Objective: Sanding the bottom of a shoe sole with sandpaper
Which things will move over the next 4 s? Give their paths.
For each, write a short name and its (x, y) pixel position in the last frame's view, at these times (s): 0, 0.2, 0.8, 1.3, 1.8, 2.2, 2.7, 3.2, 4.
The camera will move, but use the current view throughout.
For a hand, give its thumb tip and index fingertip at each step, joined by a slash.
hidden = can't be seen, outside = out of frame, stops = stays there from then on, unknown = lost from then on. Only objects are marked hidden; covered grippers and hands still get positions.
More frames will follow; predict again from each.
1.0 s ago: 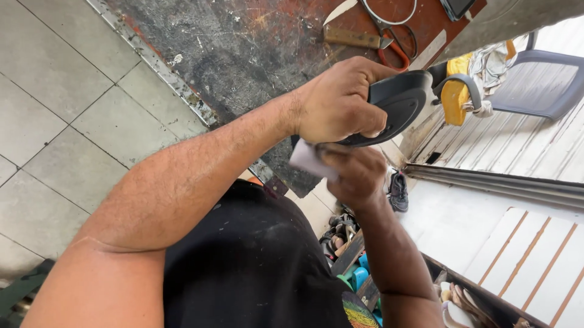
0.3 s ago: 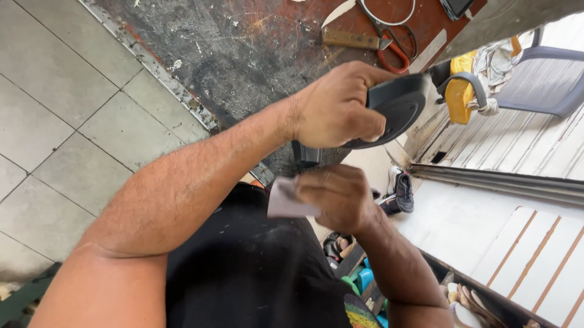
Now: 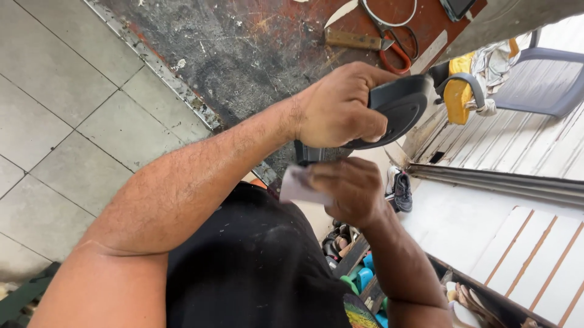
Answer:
black heeled shoe sole: (389, 114) (389, 110) (384, 106) (385, 109) (383, 114) (385, 129) (403, 125) (405, 146) (401, 163)
folded pale sandpaper: (304, 186) (313, 160) (341, 152) (345, 156) (345, 155) (334, 177) (365, 191) (345, 193) (340, 200)
left hand: (373, 129)/(395, 126) (371, 126)/(395, 123) (367, 121)/(365, 111) (364, 125)/(367, 112) (364, 131)/(367, 122) (369, 136)/(389, 131) (400, 162)/(427, 119) (424, 178)/(406, 135) (410, 193)/(413, 146)
right hand: (324, 174)/(321, 175) (333, 181)/(318, 176) (354, 156)/(343, 153) (359, 155)/(345, 154) (360, 158)/(340, 158) (351, 161)/(340, 164) (357, 196)/(363, 196) (359, 188)/(356, 190) (352, 207)/(340, 191)

